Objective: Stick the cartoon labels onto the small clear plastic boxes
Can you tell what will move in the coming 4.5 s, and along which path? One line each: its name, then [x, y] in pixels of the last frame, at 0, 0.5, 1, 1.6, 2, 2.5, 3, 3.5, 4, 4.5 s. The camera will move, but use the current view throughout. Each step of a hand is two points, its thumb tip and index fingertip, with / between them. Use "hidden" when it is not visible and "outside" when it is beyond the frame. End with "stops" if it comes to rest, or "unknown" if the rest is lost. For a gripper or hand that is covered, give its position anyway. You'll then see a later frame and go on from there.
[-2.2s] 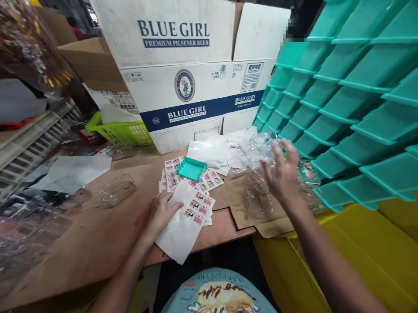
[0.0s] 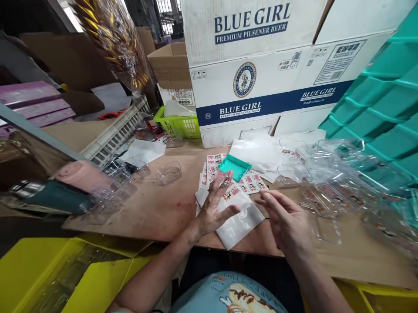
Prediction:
small clear plastic box: [168, 173] [168, 173] [181, 177] [236, 200] [238, 197] [238, 198] [237, 198] [238, 200] [241, 200] [265, 202]
cartoon label: [256, 199] [242, 196] [248, 192] [241, 196] [241, 197] [240, 199] [239, 199] [240, 200] [241, 199] [260, 200]
left hand: [244, 214]/[237, 178] [244, 218]/[245, 186] [193, 175]/[191, 175] [239, 204]/[238, 198] [240, 204]/[240, 198] [240, 204]/[242, 197] [239, 206]/[242, 197] [233, 199]/[238, 198] [236, 199]/[238, 201] [249, 208]/[250, 199]
right hand: [261, 196]/[259, 192] [257, 201]/[256, 202] [255, 210]/[253, 196] [258, 223]/[249, 203] [258, 225]/[250, 207] [255, 225]/[250, 208] [254, 225]/[249, 207] [251, 224]/[248, 206] [248, 227]/[255, 200] [276, 207]/[284, 179]

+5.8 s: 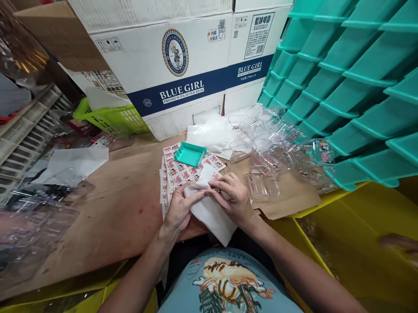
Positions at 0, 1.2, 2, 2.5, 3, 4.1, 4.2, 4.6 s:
white backing sheet with a few cartoon labels: [210, 205] [145, 192] stops
small clear plastic box: hidden hidden hidden hidden hidden [190, 179] [188, 181] [189, 191]
cartoon label: [213, 181] [214, 176] [292, 169] hidden hidden [203, 137] [200, 136] [195, 173]
left hand: [207, 192]/[204, 186] [190, 172]/[216, 177] [208, 194]/[199, 171] [176, 196]/[169, 178] [96, 185]/[60, 158] [140, 178]/[138, 171] [149, 180]/[155, 178] [177, 182]/[183, 182]
right hand: [210, 191]/[206, 186] [222, 195]/[219, 182] [291, 180]/[288, 177] unknown

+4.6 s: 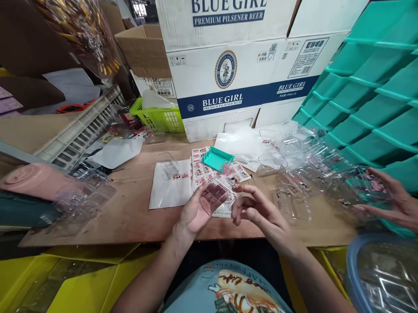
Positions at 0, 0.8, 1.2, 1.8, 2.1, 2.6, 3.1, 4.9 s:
cartoon label: [231, 177] [227, 196] [226, 194] [226, 193] [228, 192] [227, 189] [227, 191] hidden
left hand: [206, 182]/[212, 183] [211, 186]/[219, 183] [210, 186]/[215, 180] [218, 191]/[218, 186] [223, 193]/[220, 189] [226, 193]/[222, 186] [223, 192]/[219, 189] [121, 112]/[114, 110]
right hand: [247, 208]/[239, 190] [241, 216]/[234, 208] [239, 214]/[233, 207] [237, 211]/[232, 205] [235, 207]/[234, 202] [236, 220]/[238, 191] [229, 227]/[224, 194] unknown

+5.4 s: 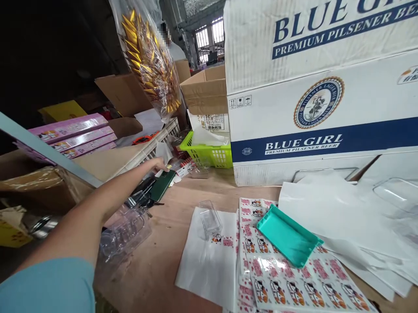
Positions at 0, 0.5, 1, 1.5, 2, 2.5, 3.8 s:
nearly empty white label sheet: [163, 155] [180, 233] outside hidden hidden hidden [350, 216]
cartoon label: hidden [191, 244] hidden hidden hidden hidden outside
left hand: [174, 170]/[167, 168] [174, 199]/[176, 199] unknown

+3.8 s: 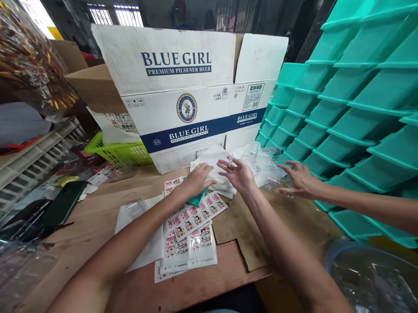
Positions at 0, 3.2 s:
left hand: [213, 184]/[210, 176] [274, 150]/[270, 154]

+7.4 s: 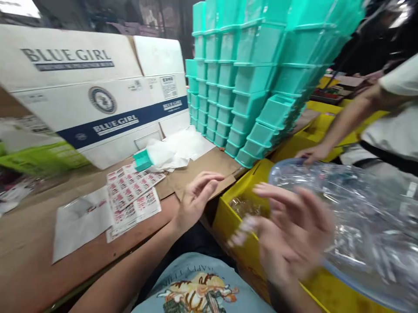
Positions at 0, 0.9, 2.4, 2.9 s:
small clear plastic box: [80, 207] [80, 207] [92, 188] [92, 189]
cartoon label: hidden [109, 208] [101, 199] [128, 190]
left hand: [218, 183]/[227, 176] [94, 201]/[124, 205] [84, 176]/[88, 189] [90, 181]/[95, 184]

